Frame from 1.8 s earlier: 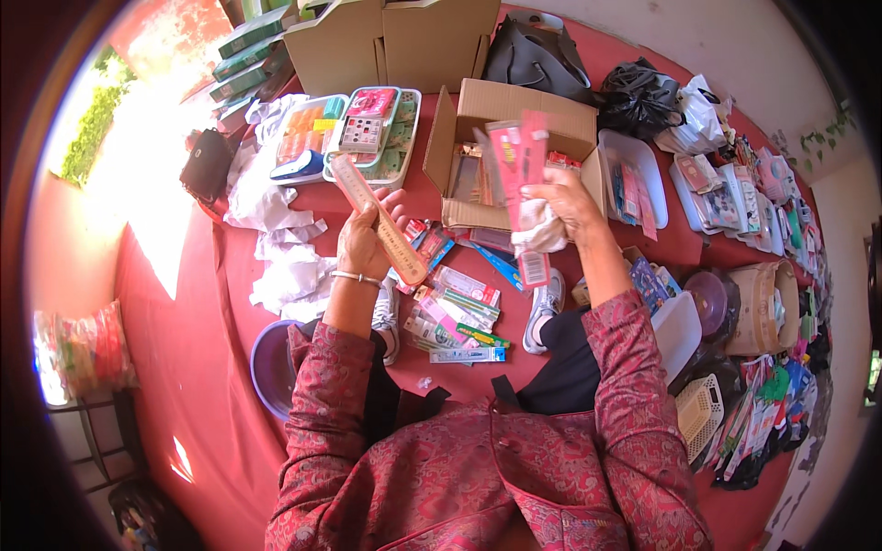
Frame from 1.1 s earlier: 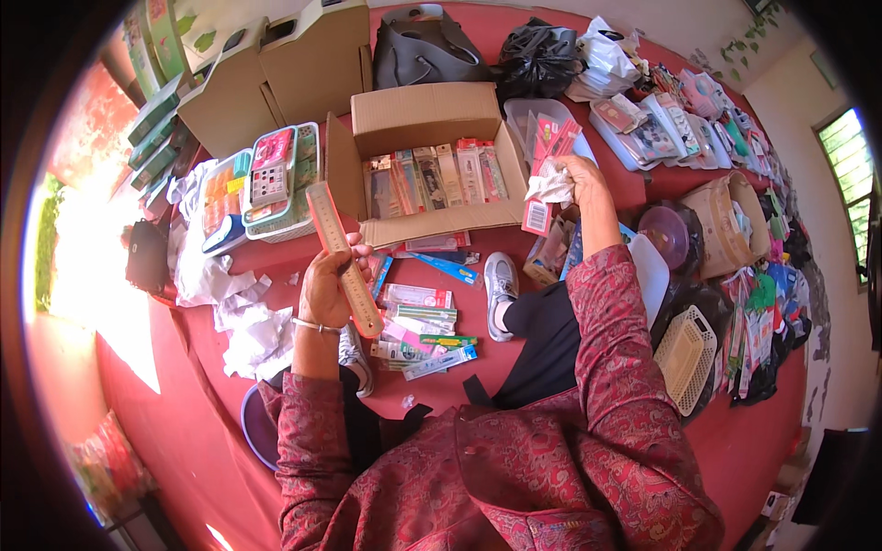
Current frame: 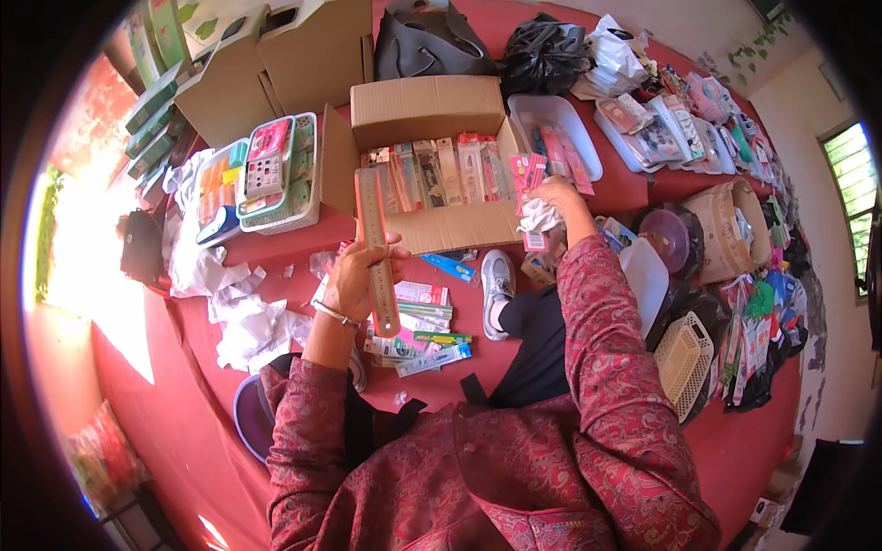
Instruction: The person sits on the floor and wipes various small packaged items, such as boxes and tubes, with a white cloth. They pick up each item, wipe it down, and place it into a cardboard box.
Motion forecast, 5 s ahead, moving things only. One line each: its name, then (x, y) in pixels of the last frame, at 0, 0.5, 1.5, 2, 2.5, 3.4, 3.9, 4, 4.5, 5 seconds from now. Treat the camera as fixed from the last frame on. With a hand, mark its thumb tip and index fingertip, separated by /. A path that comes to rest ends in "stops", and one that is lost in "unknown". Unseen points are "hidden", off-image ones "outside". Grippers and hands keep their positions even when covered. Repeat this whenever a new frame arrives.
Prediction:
orange-sleeved ruler: (376, 251) (377, 252) (418, 269) (397, 228) (358, 216) (334, 201) (406, 252) (419, 276) (379, 229) (369, 230)
white cloth: (539, 216) (540, 219) (458, 188) (417, 242) (447, 252) (415, 247) (395, 244) (438, 269) (449, 299) (437, 322)
left hand: (385, 244)/(395, 237) (385, 245)/(396, 237) (421, 278)/(436, 245) (372, 224)/(384, 199) (317, 214)/(327, 185) (337, 209)/(343, 189) (399, 251)/(410, 223) (418, 272)/(428, 244) (362, 227)/(364, 197) (333, 220)/(369, 192)
right hand: (524, 197)/(535, 198) (528, 203)/(542, 194) (459, 149)/(463, 146) (408, 175)/(417, 189) (410, 202)/(418, 223) (382, 280)/(387, 257) (392, 207)/(397, 201) (404, 191)/(405, 181) (391, 262)/(406, 283) (377, 281)/(384, 298)

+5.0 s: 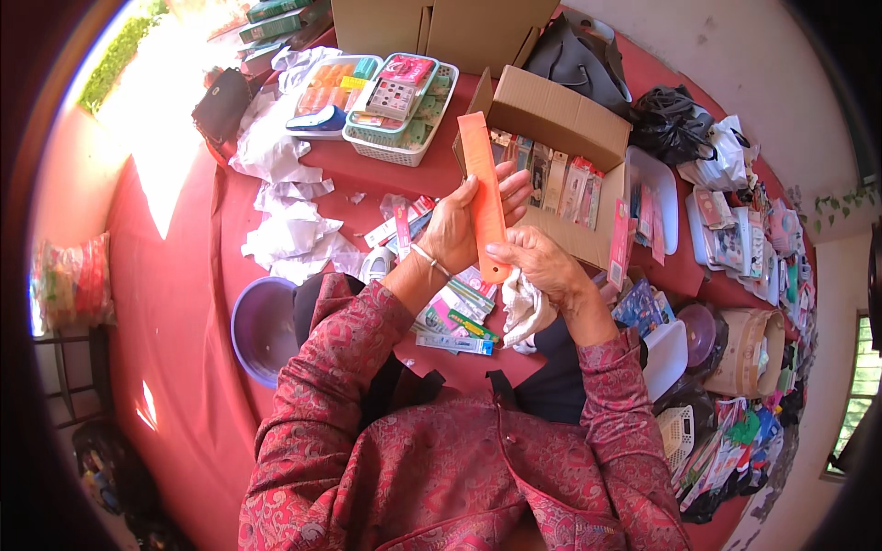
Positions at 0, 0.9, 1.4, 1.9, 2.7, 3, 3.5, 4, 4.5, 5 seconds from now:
orange-sleeved ruler: (484, 197) (660, 216) stops
white cloth: (525, 307) (659, 285) (616, 303) (617, 300) (617, 291) (578, 294) (535, 245) (536, 268) (537, 290) (527, 273)
pink packet with yellow logo: hidden (623, 251) (623, 251) (624, 240) (622, 218) (529, 218) (516, 279) (495, 197) (487, 200) (511, 184)
left hand: (476, 171)/(513, 165) (508, 198)/(528, 205) (510, 217)/(522, 225) (505, 223)/(514, 233) (520, 216)/(532, 223) (510, 198)/(524, 201) (526, 246)/(530, 254) (490, 196)/(501, 198) (470, 175)/(485, 175) (486, 177)/(480, 165)
right hand: (490, 245)/(486, 263) (676, 254)/(681, 247) (620, 278)/(632, 272) (622, 259)/(627, 264) (619, 234)/(615, 247) (547, 239)/(543, 251) (536, 171)/(543, 166) (475, 237)/(486, 231) (522, 234)/(518, 242) (512, 246)/(521, 247)

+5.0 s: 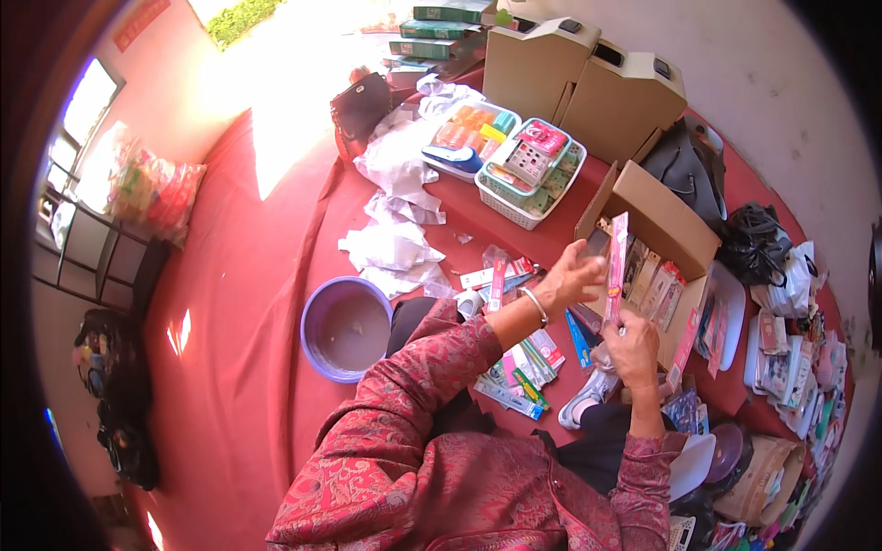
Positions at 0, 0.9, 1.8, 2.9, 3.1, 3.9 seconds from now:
white cloth: (606, 353) (642, 329) (619, 326) (622, 372) (597, 381) (624, 487)
pink packet with yellow logo: (616, 273) (583, 291) (636, 261) (667, 294) stops
left hand: (598, 261)/(593, 248) (605, 272)/(618, 276) (573, 255)/(579, 255) outside outside outside
right hand: (602, 326)/(608, 329) (662, 276)/(659, 293) (630, 283)/(626, 287) (617, 322)/(616, 324) (593, 332)/(595, 339) (627, 447)/(620, 451)

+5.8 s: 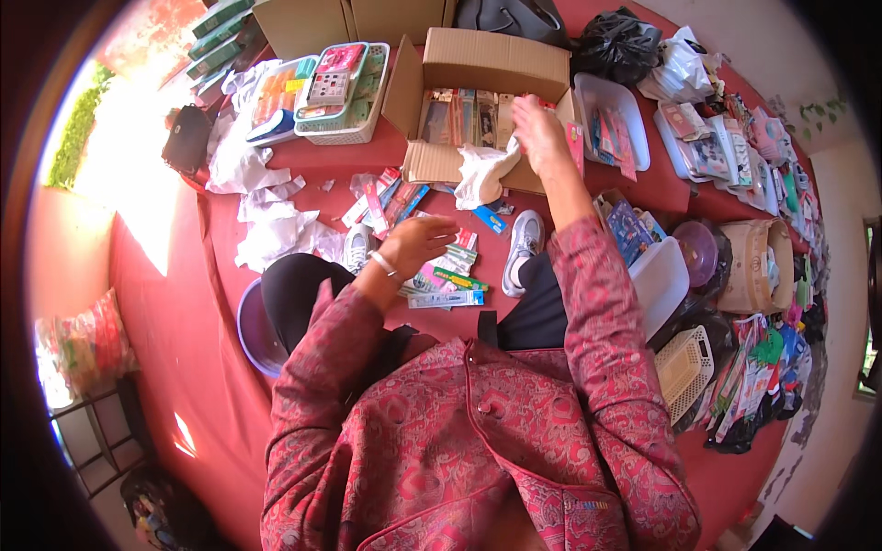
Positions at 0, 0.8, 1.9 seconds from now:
white cloth: (484, 172) (492, 238) (492, 238)
left hand: (438, 224)/(453, 224) (390, 200)/(395, 175) outside
right hand: (525, 102)/(511, 103) (471, 244)/(412, 279) (545, 524)/(537, 530)

